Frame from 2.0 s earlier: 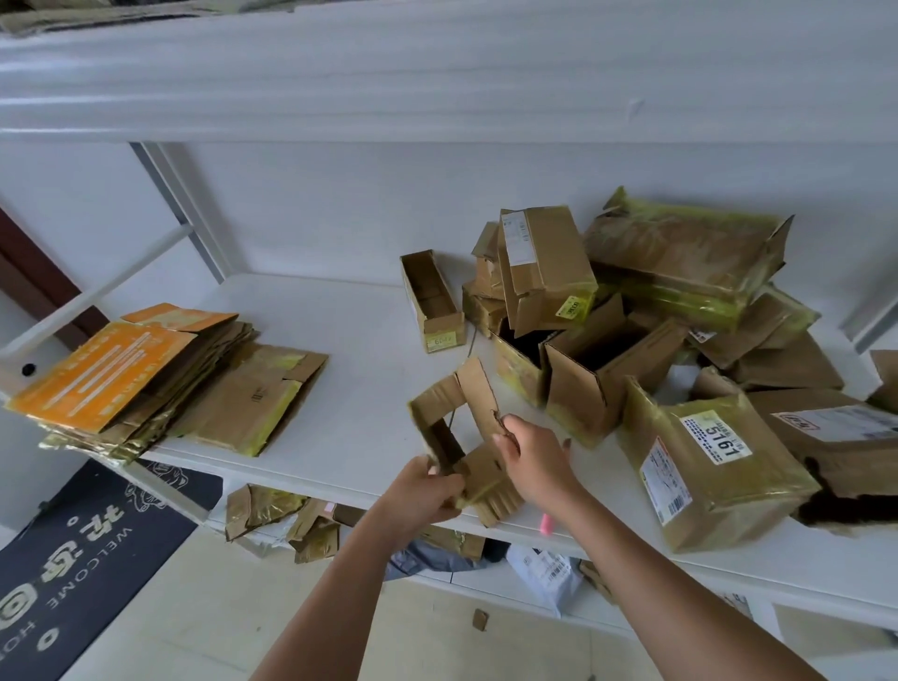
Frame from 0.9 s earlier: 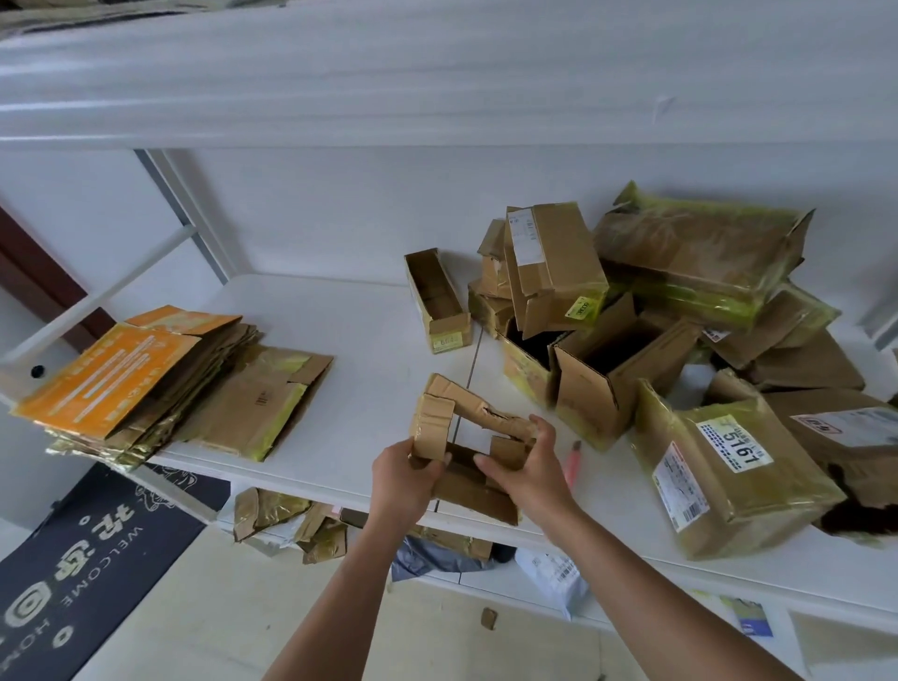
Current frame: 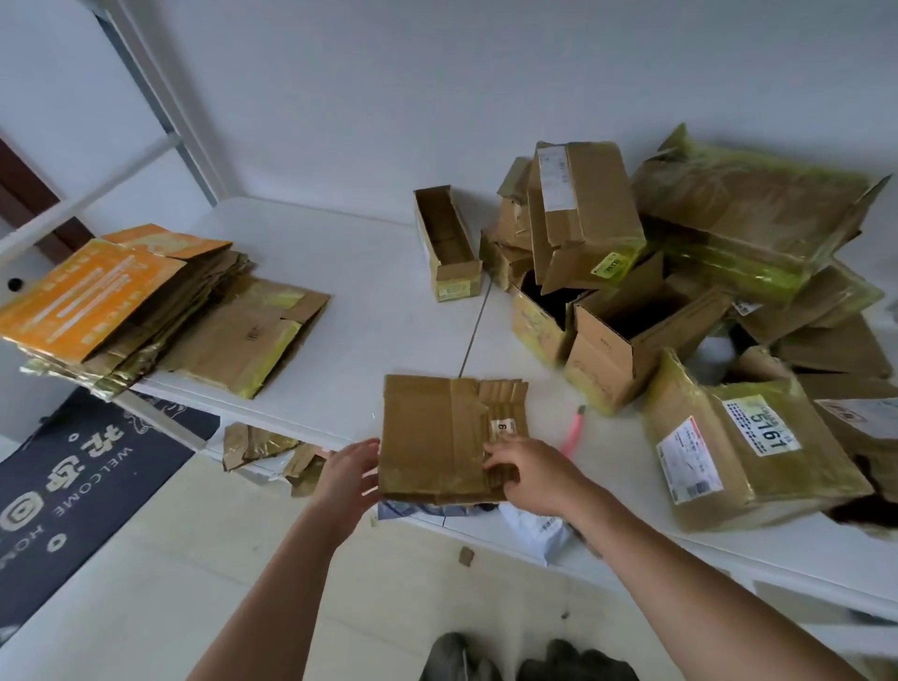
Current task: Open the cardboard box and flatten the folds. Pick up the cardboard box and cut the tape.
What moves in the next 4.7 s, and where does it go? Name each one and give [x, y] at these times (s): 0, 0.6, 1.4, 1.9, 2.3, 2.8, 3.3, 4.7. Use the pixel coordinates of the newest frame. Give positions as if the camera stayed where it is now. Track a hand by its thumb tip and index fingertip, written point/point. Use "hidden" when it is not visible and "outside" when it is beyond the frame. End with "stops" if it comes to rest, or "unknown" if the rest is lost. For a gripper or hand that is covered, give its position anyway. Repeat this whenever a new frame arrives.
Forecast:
small brown cardboard box: [452, 438] [451, 439] [450, 440] [391, 395] [314, 394] [215, 326] [232, 338] [238, 322]
narrow 'dezone' cardboard box: [448, 244] [448, 244] [448, 244] [448, 244] [448, 244] [448, 244] [448, 244] [410, 360]
left hand: [376, 452]/[389, 445] [417, 487]/[413, 415] [409, 450]/[385, 415] [339, 440]/[318, 403] [266, 430]/[252, 400] [224, 364]/[197, 369] [247, 382]/[239, 340] [346, 347]/[348, 339]
right hand: [513, 479]/[480, 458] [454, 467]/[468, 399] [452, 471]/[469, 400] [428, 385]/[437, 334] [355, 373]/[369, 335] [273, 304]/[282, 279] [275, 332]/[289, 308] [447, 397]/[441, 382]

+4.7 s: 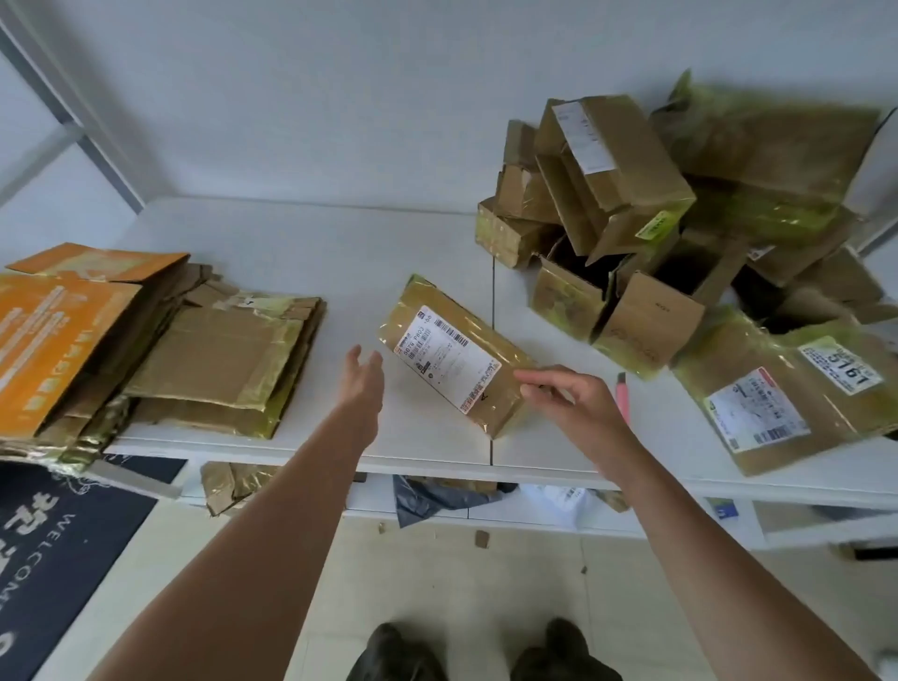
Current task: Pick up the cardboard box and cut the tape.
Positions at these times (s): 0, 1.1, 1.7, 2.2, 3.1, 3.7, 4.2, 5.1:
narrow 'dezone' cardboard box: [456, 355] [522, 405] [550, 402] [562, 408] [585, 405] [584, 406] [582, 404] [566, 403]
pink utility knife: [622, 400] [626, 430] [656, 364] [587, 356] [597, 341] [582, 347] [596, 359] [680, 459]
left hand: [373, 353]/[366, 344] [530, 407]/[465, 391] [558, 405]/[506, 352] [566, 409]/[524, 364] [590, 419]/[542, 366] [584, 413]/[541, 364] [581, 410]/[541, 366] [572, 408]/[540, 364]
right hand: [521, 389]/[511, 374] [634, 403]/[605, 378] [625, 340]/[634, 345] [560, 347]/[555, 342] [567, 334]/[568, 329] [563, 339]/[562, 337] [577, 352]/[573, 348] [658, 445]/[666, 452]

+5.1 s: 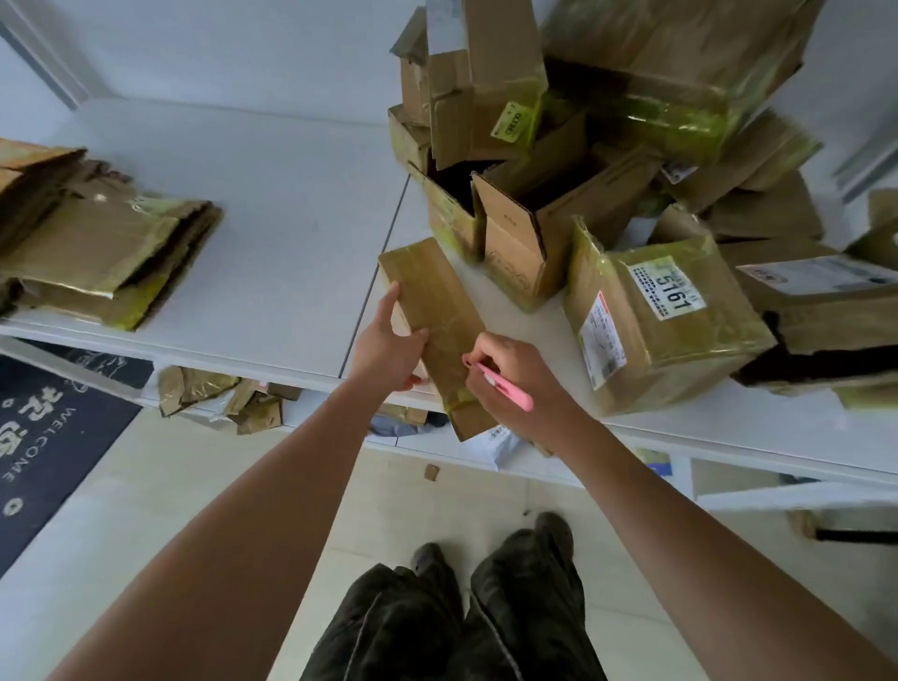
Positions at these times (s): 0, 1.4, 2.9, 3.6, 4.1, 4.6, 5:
narrow 'dezone' cardboard box: [439, 330] [430, 315] [421, 341] [421, 340] [399, 341] stops
pink utility knife: [502, 386] [528, 361] [571, 359] [581, 398] [579, 382] [529, 383] [524, 371]
left hand: [422, 329]/[398, 282] [430, 351]/[440, 268] [471, 365]/[439, 294] [469, 369]/[439, 296] [425, 302]/[365, 275] [360, 297]/[320, 277] [381, 322]/[406, 283]
right hand: [469, 366]/[476, 375] [509, 330]/[510, 325] [534, 331]/[531, 336] [539, 370]/[538, 377] [537, 351]/[537, 357] [512, 340]/[512, 346] [509, 330]/[510, 337]

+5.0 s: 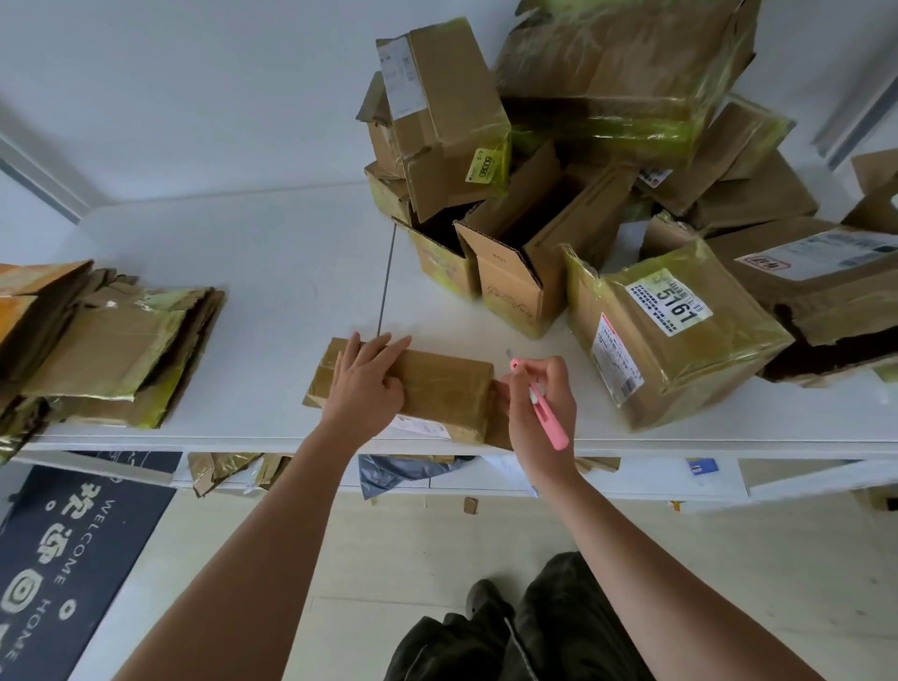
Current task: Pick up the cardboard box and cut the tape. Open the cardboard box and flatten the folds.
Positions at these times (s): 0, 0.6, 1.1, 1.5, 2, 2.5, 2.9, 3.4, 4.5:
narrow 'dezone' cardboard box: [410, 392] [402, 382] [403, 383] [403, 384] [379, 383] [344, 424] [350, 379] [405, 416] [355, 353]
pink utility knife: [540, 407] [552, 408] [547, 393] [550, 430] [552, 417] [487, 381] [499, 366] stops
left hand: [391, 376]/[409, 333] [446, 394]/[424, 336] [444, 397]/[424, 335] [444, 397]/[424, 335] [427, 379]/[372, 348] [346, 384]/[313, 399] [342, 383]/[319, 343] [395, 401]/[370, 363] [350, 352]/[323, 329]
right hand: [518, 365]/[520, 371] [514, 373]/[514, 384] [506, 362]/[509, 372] [507, 399]/[509, 409] [521, 377]/[520, 384] [473, 382]/[472, 353] [334, 393]/[370, 311] [393, 391]/[427, 328] [407, 342]/[393, 285]

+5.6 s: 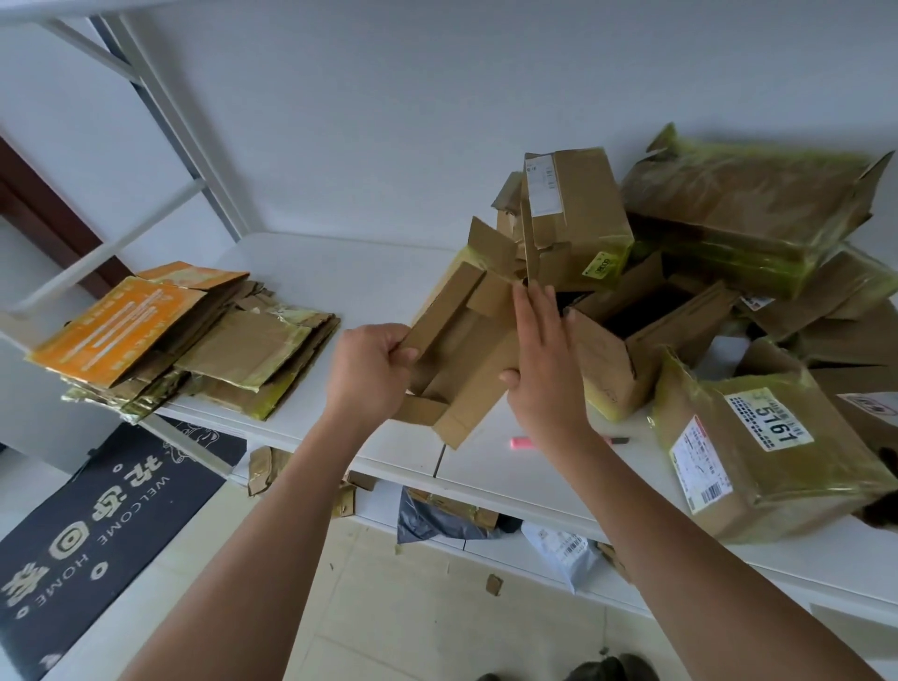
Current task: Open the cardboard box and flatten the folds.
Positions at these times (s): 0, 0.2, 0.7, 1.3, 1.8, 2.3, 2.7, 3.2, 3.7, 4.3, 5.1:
narrow 'dezone' cardboard box: [456, 341] [448, 403] [447, 407] [425, 406] [397, 458] [406, 460] [406, 462] [379, 440] [295, 338] [117, 303] [170, 339]
left hand: [399, 355]/[387, 369] [396, 388]/[403, 405] [400, 373]/[387, 340] [344, 410]/[346, 409] [299, 519]/[331, 492] [325, 504]/[327, 507] [322, 484]/[333, 486] [288, 473]/[303, 467] [231, 414]/[249, 412] [67, 351]/[43, 335] [136, 387]/[112, 351]
right hand: [501, 368]/[519, 286] [478, 381]/[512, 349] [522, 401]/[525, 421] [515, 388]/[509, 376] [518, 449]/[465, 437] [438, 459]/[434, 420] [419, 475]/[436, 420] [416, 446]/[425, 402] [282, 390]/[297, 324] [112, 323]/[148, 284] [167, 362]/[193, 307]

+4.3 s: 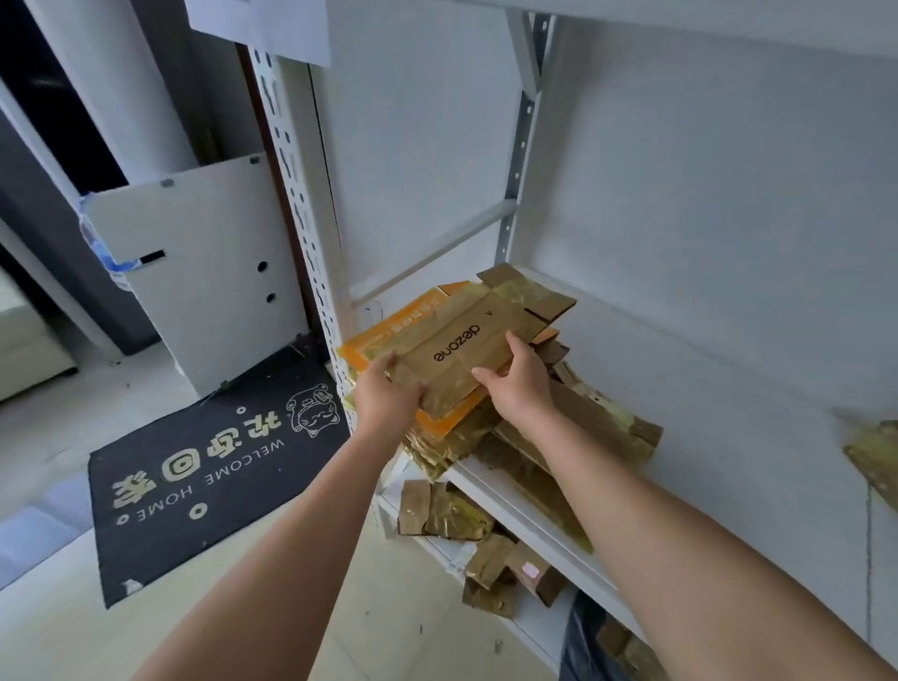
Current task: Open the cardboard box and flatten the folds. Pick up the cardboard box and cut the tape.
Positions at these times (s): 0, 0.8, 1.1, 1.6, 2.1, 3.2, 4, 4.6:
narrow 'dezone' cardboard box: [470, 337] [461, 374] [458, 373] [453, 344] stops
yellow-taped cardboard box with white label: outside outside outside outside outside [838, 657] [880, 662] outside
left hand: [420, 380]/[391, 347] [424, 423]/[404, 366] [422, 421]/[403, 367] [605, 434]/[609, 382] [883, 590]/[852, 517] [824, 605]/[745, 558] [781, 613]/[758, 597] outside/[869, 658]
right hand: [475, 367]/[510, 329] [461, 405]/[490, 347] [460, 399]/[487, 347] [709, 458]/[735, 406] outside outside outside outside

